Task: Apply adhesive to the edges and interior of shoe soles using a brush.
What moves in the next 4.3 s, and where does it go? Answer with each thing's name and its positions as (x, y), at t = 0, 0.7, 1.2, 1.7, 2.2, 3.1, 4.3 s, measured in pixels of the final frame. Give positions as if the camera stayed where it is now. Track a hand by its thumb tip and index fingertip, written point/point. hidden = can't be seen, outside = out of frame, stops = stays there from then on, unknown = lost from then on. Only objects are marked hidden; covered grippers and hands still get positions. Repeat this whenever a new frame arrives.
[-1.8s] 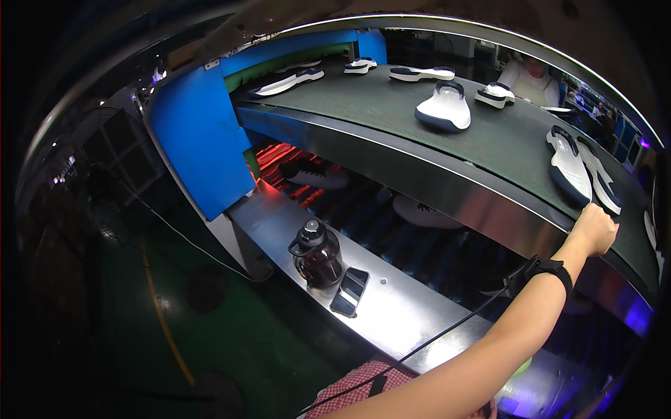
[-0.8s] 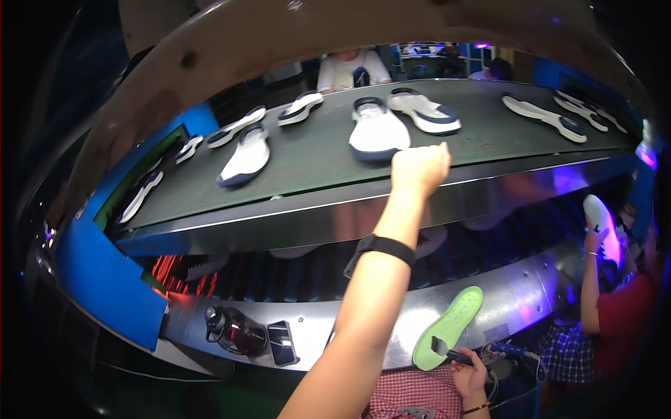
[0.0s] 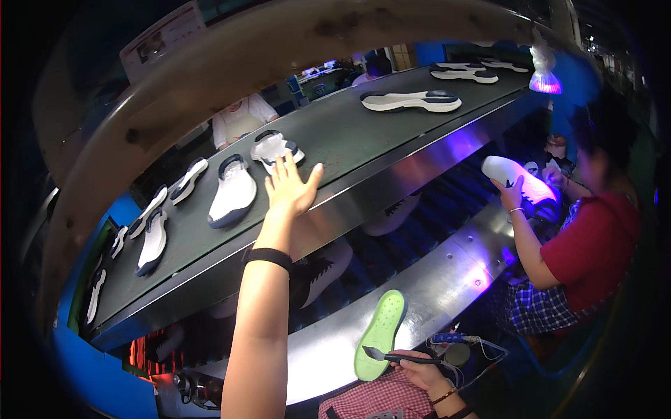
white and navy shoe sole: (276, 150) (276, 150) (271, 159) (298, 205) (303, 373) (329, 385) (297, 369)
black-handled glue brush: (398, 357) (399, 360) (399, 356) (395, 353) (403, 351) (337, 358) (360, 409)
left hand: (322, 169)/(285, 152) (311, 162)/(278, 153) (301, 173)/(288, 162) (290, 248)/(300, 230) (280, 403)/(310, 384) (289, 390)/(326, 370) (267, 382)/(291, 357)
right hand: (403, 363)/(395, 353) (403, 365)/(395, 357) (402, 359)/(393, 351) (391, 358)/(387, 348) (400, 355)/(398, 347) (336, 362)/(330, 353) (351, 415)/(344, 409)

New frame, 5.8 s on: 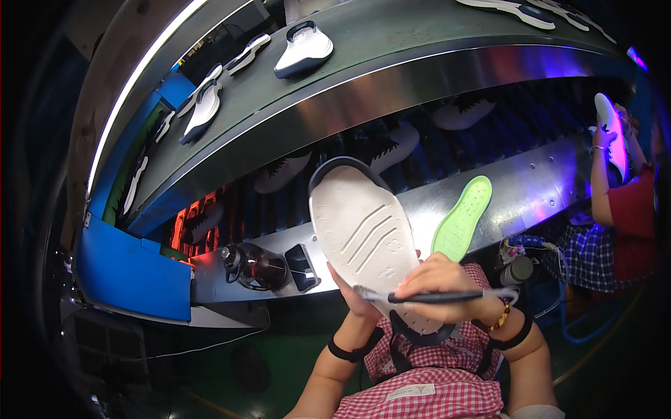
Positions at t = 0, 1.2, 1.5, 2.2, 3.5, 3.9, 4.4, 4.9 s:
white and navy shoe sole: (373, 247) (318, 250) (318, 249) (324, 235) (448, 285) (441, 294) (431, 291) (416, 277)
black-handled glue brush: (417, 297) (447, 302) (452, 298) (464, 290) (478, 328) (477, 318) (498, 313) (484, 286)
left hand: (324, 264)/(376, 228) (286, 278)/(322, 226) (278, 284)/(306, 225) (267, 271)/(303, 204) (415, 297)/(440, 285) (392, 295)/(438, 297) (374, 286)/(417, 287) (333, 282)/(374, 275)
right hand: (412, 307)/(405, 298) (436, 314)/(428, 300) (444, 312)/(435, 299) (460, 307)/(452, 291) (478, 337)/(461, 337) (482, 327)/(468, 323) (495, 324)/(485, 321) (485, 297)/(477, 286)

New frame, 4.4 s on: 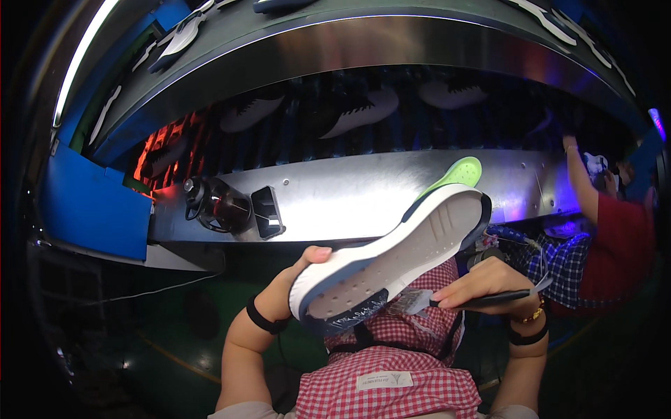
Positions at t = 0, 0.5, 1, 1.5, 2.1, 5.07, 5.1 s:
white and navy shoe sole: (393, 260) (380, 241) (373, 235) (349, 215) (342, 215) (429, 206) (430, 209)
black-handled glue brush: (463, 301) (453, 267) (420, 247) (400, 288) (418, 293) (429, 315) (430, 312)
left hand: (332, 242)/(378, 252) (288, 230)/(334, 230) (327, 206)/(381, 195) (292, 207)/(329, 181) (277, 210)/(338, 170) (345, 239)/(386, 237) (347, 239)/(387, 239)
right hand: (459, 312)/(448, 306) (452, 279)/(445, 265) (414, 252)/(409, 243) (394, 285)/(391, 277) (406, 303)/(400, 290) (419, 323)/(411, 311) (420, 323)/(413, 310)

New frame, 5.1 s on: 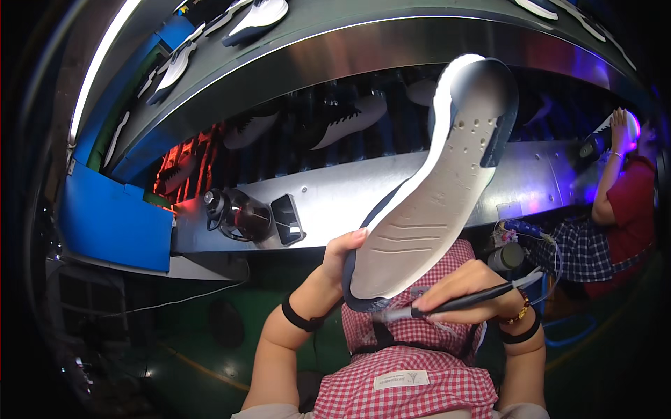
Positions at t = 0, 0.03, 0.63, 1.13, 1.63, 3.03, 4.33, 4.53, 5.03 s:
white and navy shoe sole: (437, 191) (438, 193) (442, 244) (426, 257) (422, 262) (408, 238) outside stops
black-handled glue brush: (446, 305) (447, 300) (453, 306) (461, 302) (491, 278) (431, 250) (520, 236) (515, 233) (487, 221)
left hand: (354, 228)/(397, 227) (355, 229)/(398, 229) (396, 242)/(419, 257) (395, 251)/(412, 266) (390, 266)/(405, 281) (380, 247)/(408, 249) (470, 42)/(473, 61) (473, 98)/(457, 78) (508, 27)/outside
right hand: (436, 315)/(426, 301) (437, 314)/(428, 299) (449, 316)/(433, 314) (475, 303)/(455, 305) (500, 281)/(478, 280) (428, 256)/(429, 236) (547, 236)/(527, 230) (540, 234)/(522, 229) (505, 226)/(495, 219)

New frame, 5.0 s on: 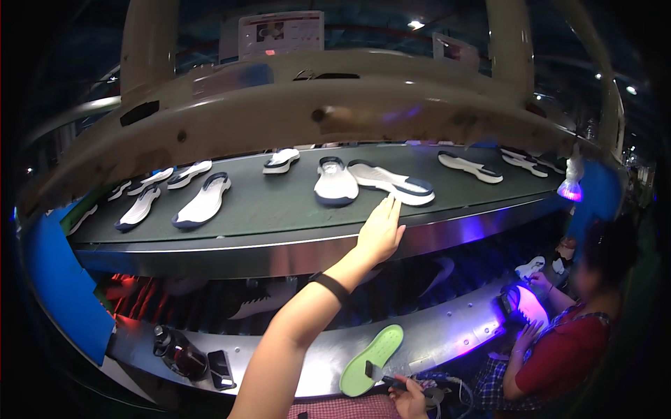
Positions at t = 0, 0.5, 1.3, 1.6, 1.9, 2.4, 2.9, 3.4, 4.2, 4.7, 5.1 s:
white and navy shoe sole: (391, 182) (391, 182) (388, 220) (369, 231) (367, 308) (336, 319) (316, 326) (314, 343) (310, 348) (322, 377) (318, 379)
black-handled glue brush: (390, 380) (376, 387) (387, 384) (392, 383) (392, 377) (380, 369) (371, 379) (360, 390) (354, 390) (354, 381) (352, 368)
left hand: (404, 229)/(396, 199) (422, 217)/(409, 194) (373, 244)/(370, 236) (332, 279)/(348, 262) (330, 317)/(380, 306) (337, 318)/(371, 313) (325, 327)/(355, 324) (314, 335)/(343, 332) (299, 345)/(330, 343) (281, 374)/(315, 369) (279, 372)/(317, 365)
right hand: (407, 381)/(397, 377) (395, 387)/(387, 382) (373, 382)/(372, 375) (375, 382)/(373, 374) (383, 377)/(378, 371) (376, 372)/(372, 368) (363, 380)/(357, 374) (364, 390)/(356, 383) (339, 391)/(329, 384) (346, 388)/(340, 379) (344, 372)/(339, 363)

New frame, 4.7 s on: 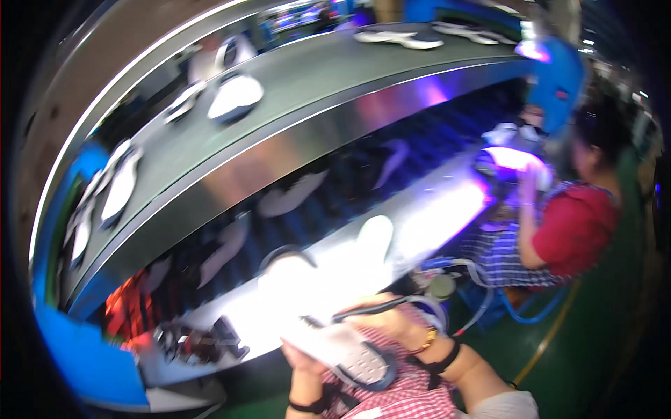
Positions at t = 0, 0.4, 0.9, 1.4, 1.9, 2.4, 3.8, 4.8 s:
white and navy shoe sole: (320, 319) (320, 321) (313, 314) (306, 308) (299, 316) (296, 317) (244, 322) (254, 291)
black-handled glue brush: (356, 311) (347, 296) (325, 281) (310, 316) (341, 322) (343, 346) (382, 344) (378, 335)
right hand: (351, 322)/(340, 314) (340, 304)/(331, 295) (317, 289)/(308, 280) (302, 318)/(294, 310) (334, 334)/(321, 325) (336, 356)/(324, 350) (378, 361)/(366, 353) (378, 347)/(366, 335)

